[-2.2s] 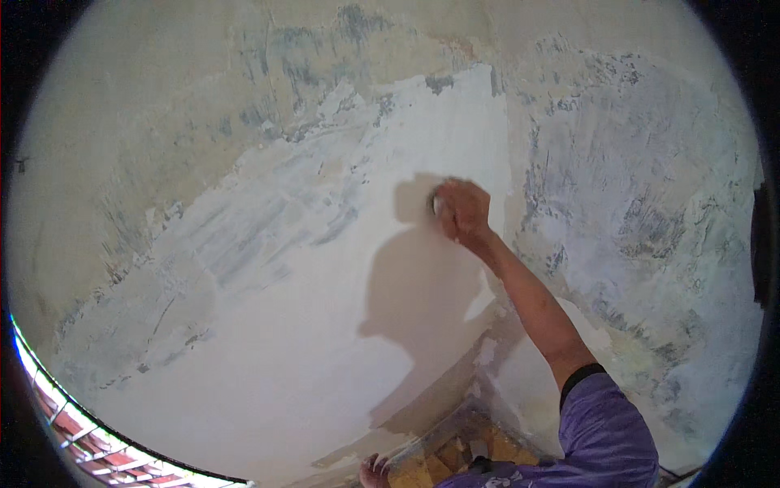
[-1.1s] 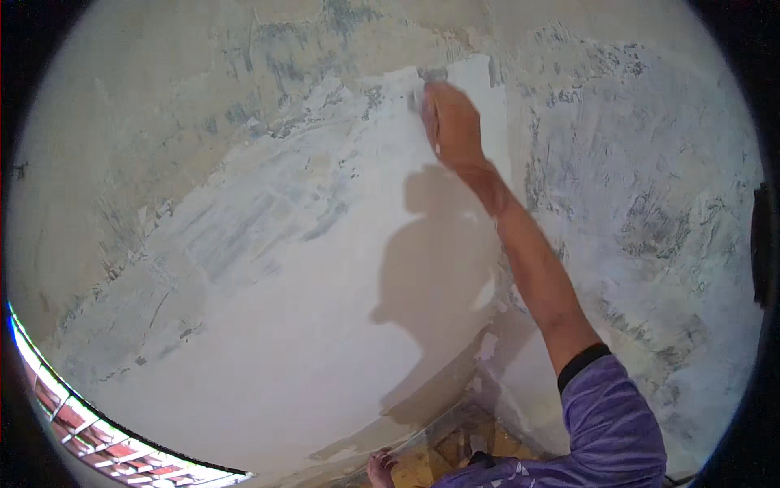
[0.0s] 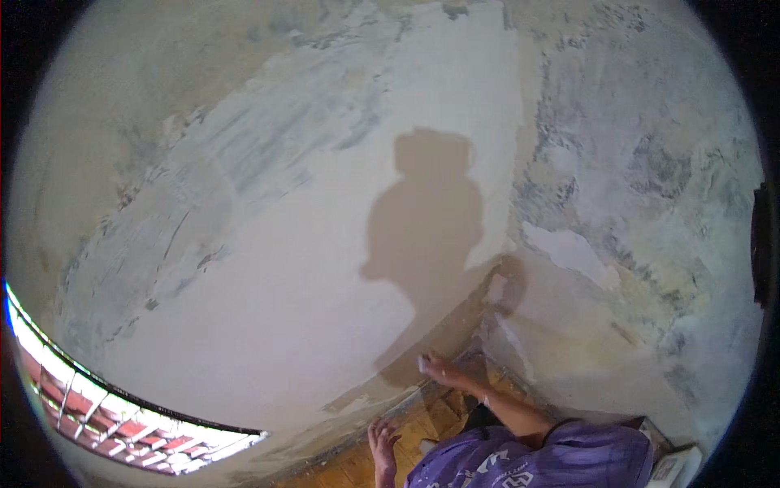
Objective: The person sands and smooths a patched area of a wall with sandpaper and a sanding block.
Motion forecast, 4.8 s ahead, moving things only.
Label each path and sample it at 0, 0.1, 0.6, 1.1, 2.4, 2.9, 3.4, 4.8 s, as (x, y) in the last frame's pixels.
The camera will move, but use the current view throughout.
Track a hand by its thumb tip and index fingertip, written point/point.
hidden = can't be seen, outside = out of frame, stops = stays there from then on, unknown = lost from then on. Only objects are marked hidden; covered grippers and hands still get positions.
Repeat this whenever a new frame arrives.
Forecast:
folded piece of gray sandpaper: (424, 365) (425, 401) (435, 398) (463, 355) (504, 227) (442, 295) (414, 403) (414, 457)
left hand: (384, 431)/(378, 420) (395, 428)/(386, 416) (431, 409)/(424, 403) (451, 384)/(438, 375) (411, 398)/(408, 391) (370, 425)/(370, 418) (386, 421)/(387, 415) (414, 467)/(407, 459)
right hand: (418, 368)/(421, 361) (424, 388)/(419, 385) (435, 394)/(429, 386) (466, 356)/(461, 346) (511, 235)/(509, 227) (443, 297)/(440, 303) (419, 402)/(416, 396) (418, 457)/(407, 457)

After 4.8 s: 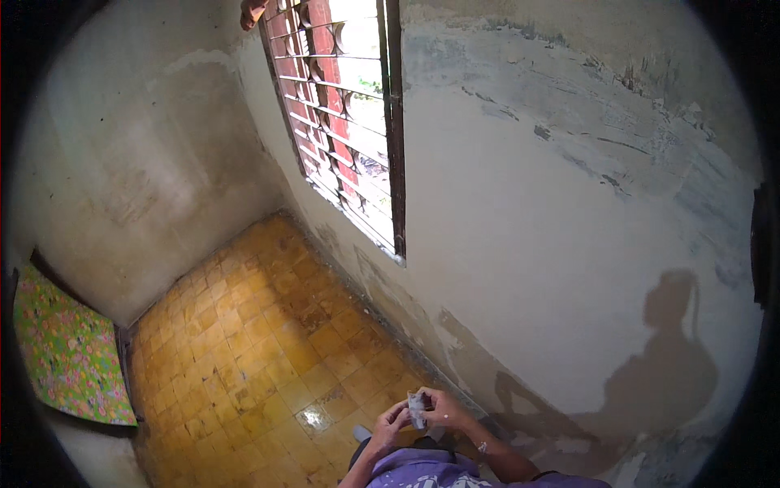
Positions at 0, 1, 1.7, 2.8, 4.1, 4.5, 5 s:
folded piece of gray sandpaper: (417, 410) (356, 366) (440, 96) (425, 71) (422, 126) (407, 184) (437, 108)
left hand: (407, 411)/(412, 402) (339, 369)/(343, 362) (316, 279)/(326, 283) (307, 262)/(314, 266) (312, 258)/(321, 264) stops
right hand: (417, 414)/(416, 403) (361, 371)/(362, 358) (434, 120)/(428, 99) (428, 92)/(424, 67) (411, 154)/(410, 134) (405, 207)/(405, 191) (436, 133)/(431, 117)

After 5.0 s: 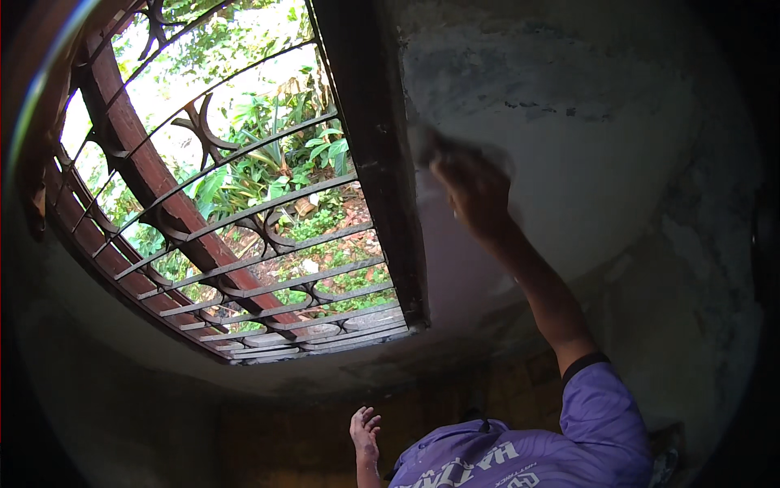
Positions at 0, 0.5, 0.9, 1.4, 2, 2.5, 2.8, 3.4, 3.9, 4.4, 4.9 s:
folded piece of gray sandpaper: (434, 149) (446, 135) (417, 251) (432, 172) (437, 163) (466, 183) (454, 236) (448, 231) (426, 412) (462, 407) (504, 376)
left hand: (358, 414)/(365, 409) (357, 418)/(365, 412) (361, 419)/(368, 413) (354, 426)/(360, 419) (357, 427)/(365, 420) (351, 438)/(361, 431) (351, 432)/(360, 425) (376, 414)/(385, 407) (419, 411)/(429, 405) (458, 411)/(459, 398) (501, 379)/(494, 374)
right hand: (453, 176)/(441, 163) (470, 167)/(456, 145) (439, 259)/(426, 244) (447, 201)/(435, 182) (447, 185)/(431, 164) (478, 206)/(469, 185) (464, 256)/(455, 237) (455, 251)/(446, 233) (426, 413)/(424, 404) (466, 407)/(467, 397) (510, 370)/(510, 362)

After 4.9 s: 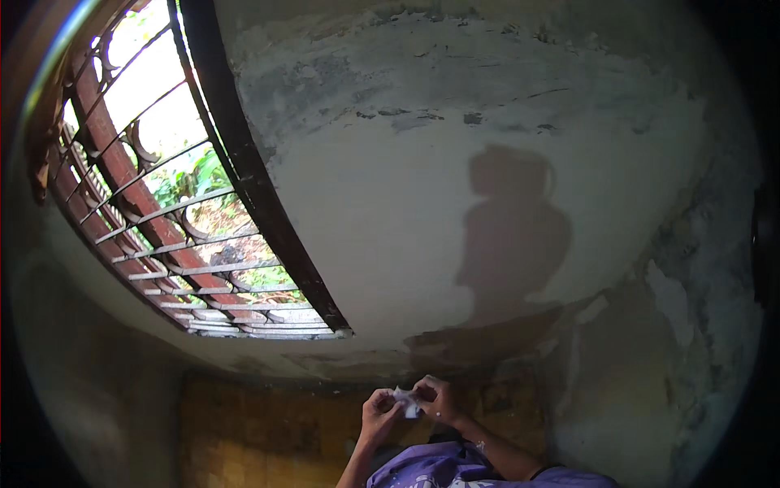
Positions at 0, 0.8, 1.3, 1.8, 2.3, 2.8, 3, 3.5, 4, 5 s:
folded piece of gray sandpaper: (407, 403) (397, 192) (374, 240) (322, 245) (309, 249) (329, 225) (345, 300) (338, 217) (419, 126) (571, 139)
left hand: (404, 404)/(399, 398) (350, 426)/(353, 418) (336, 417)/(342, 409) (309, 416)/(318, 410) (279, 399)/(290, 394) (309, 392)/(320, 388) (311, 397)/(323, 393) (322, 395)/(332, 391) (335, 400)/(343, 395) (355, 395)/(364, 388)
right hand: (414, 398)/(416, 390) (424, 200)/(413, 183) (396, 253)/(378, 244) (337, 265)/(316, 251) (322, 268)/(306, 248) (339, 252)/(328, 232) (349, 312)/(342, 298) (342, 240)/(336, 224) (393, 145)/(398, 135) (563, 158)/(572, 136)

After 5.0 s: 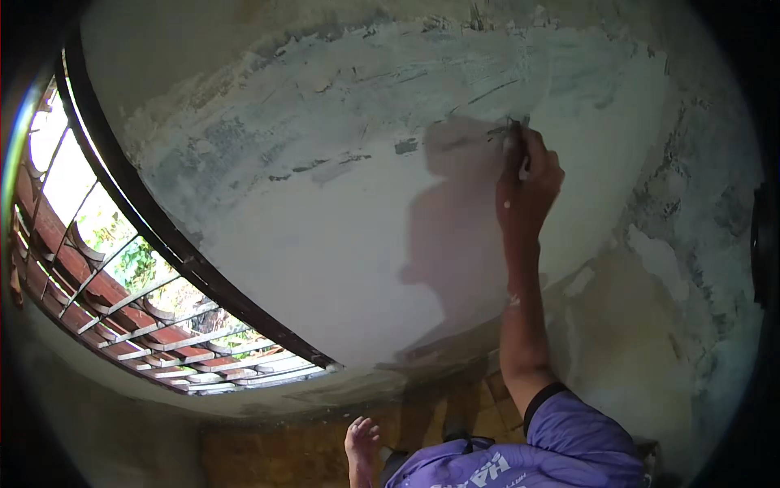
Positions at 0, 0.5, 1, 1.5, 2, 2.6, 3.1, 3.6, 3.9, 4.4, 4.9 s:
folded piece of gray sandpaper: (513, 137) (394, 381) (380, 422) (301, 374) (192, 235) (214, 262) (210, 245) (330, 364) (303, 322) (349, 363) (344, 364)
left hand: (355, 429)/(362, 420) (379, 436)/(372, 422) (380, 427)/(381, 419) (303, 380)/(304, 358) (207, 259)/(204, 232) (229, 282)/(227, 255) (231, 276)/(231, 252) (340, 376)/(345, 360) (308, 340)/(312, 325) (355, 373)/(361, 363) (356, 372)/(360, 363)
right hand: (507, 161)/(514, 134) (398, 385)/(397, 377) (385, 416)/(381, 412) (413, 370)/(407, 374) (442, 397)/(438, 399) (444, 404)/(440, 403) (445, 396)/(443, 396) (459, 399)/(457, 400) (457, 406)/(455, 406) (456, 401)/(453, 401) (453, 398)/(450, 398)

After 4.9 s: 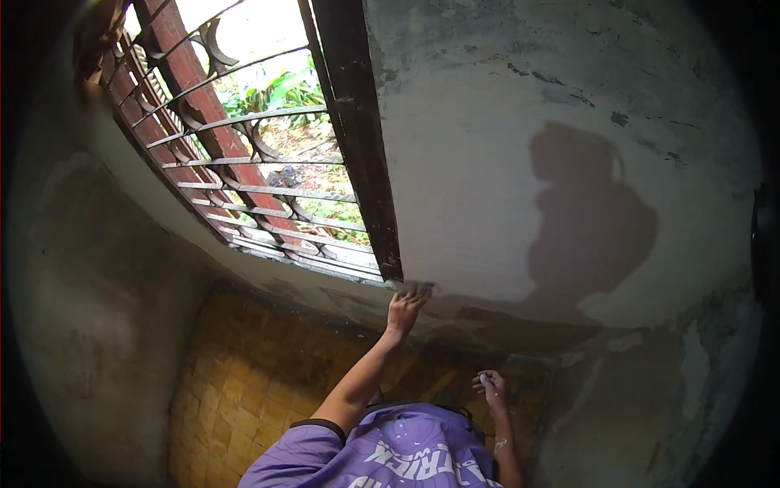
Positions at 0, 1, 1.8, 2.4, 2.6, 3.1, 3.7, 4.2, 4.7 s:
folded piece of gray sandpaper: (411, 289) (414, 318) (416, 355) (391, 361) (426, 253) (404, 237) (475, 225) (618, 105) (702, 168)
left hand: (417, 303)/(426, 297) (409, 326)/(418, 318) (417, 362)/(418, 355) (385, 363)/(387, 360) (367, 344)/(369, 337) (332, 359)/(344, 347) (337, 348)/(348, 339) (352, 349)/(360, 343) (365, 350)/(372, 344)
right hand: (483, 376)/(480, 375) (489, 362)/(487, 362) (472, 375)/(472, 372) (397, 364)/(398, 355) (436, 276)/(432, 276) (414, 251)/(413, 232) (464, 250)/(463, 232) (622, 142)/(623, 107) (694, 202)/(699, 168)

